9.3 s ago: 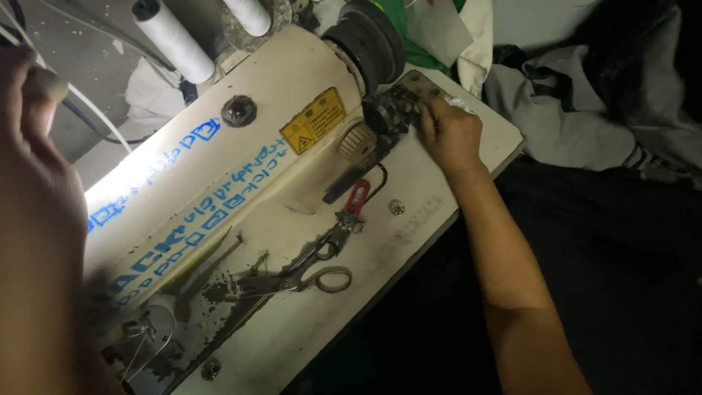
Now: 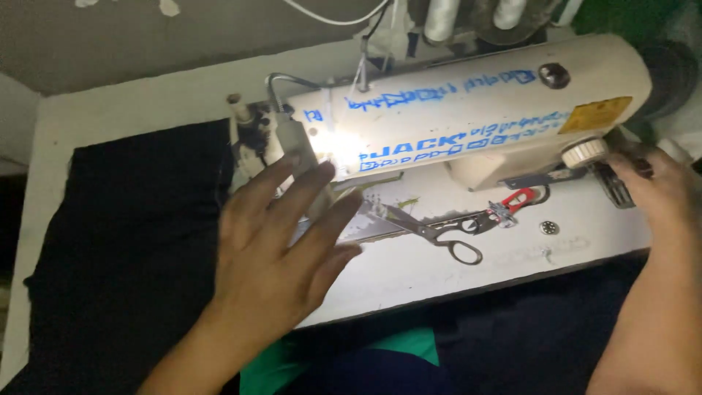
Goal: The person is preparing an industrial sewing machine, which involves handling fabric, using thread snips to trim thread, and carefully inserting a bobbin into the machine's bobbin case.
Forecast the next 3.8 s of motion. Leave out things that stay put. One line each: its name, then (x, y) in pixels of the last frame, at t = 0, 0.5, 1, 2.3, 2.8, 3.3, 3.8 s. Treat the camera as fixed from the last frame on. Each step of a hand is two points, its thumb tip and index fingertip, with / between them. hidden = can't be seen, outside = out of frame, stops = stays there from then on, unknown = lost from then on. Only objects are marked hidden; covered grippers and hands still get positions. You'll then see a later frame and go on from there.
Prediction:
small round metal bobbin: (548, 228) (548, 228) (548, 228) (548, 228) (550, 224) (466, 237) (348, 248)
gooseneck sewing lamp: (299, 157) (227, 151) (216, 139) (216, 188) stops
left hand: (360, 239)/(354, 199) (226, 230)/(238, 215) (237, 160)/(198, 97) (302, 272)/(319, 257) (343, 256)/(355, 249) (342, 260)/(350, 251) (337, 259)/(334, 234)

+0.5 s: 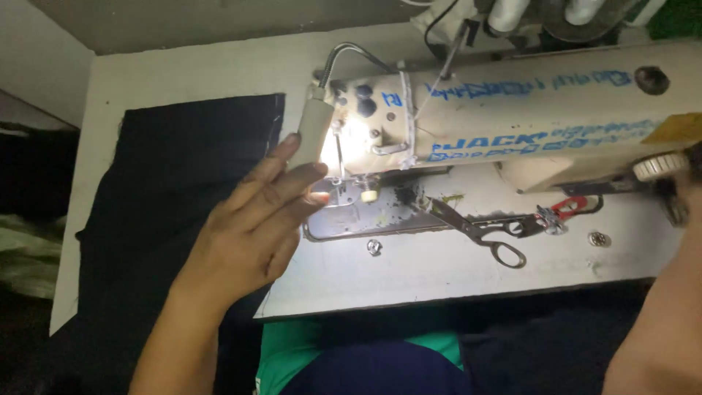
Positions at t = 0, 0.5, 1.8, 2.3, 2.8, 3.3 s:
small round metal bobbin: (598, 238) (598, 238) (598, 238) (602, 235) (518, 240) (393, 239)
gooseneck sewing lamp: (311, 132) (305, 118) (287, 168) stops
left hand: (304, 212)/(323, 198) (327, 142)/(295, 73) (349, 258)/(368, 245) (389, 247)/(402, 240) (387, 250)/(396, 242) (384, 249)/(382, 223)

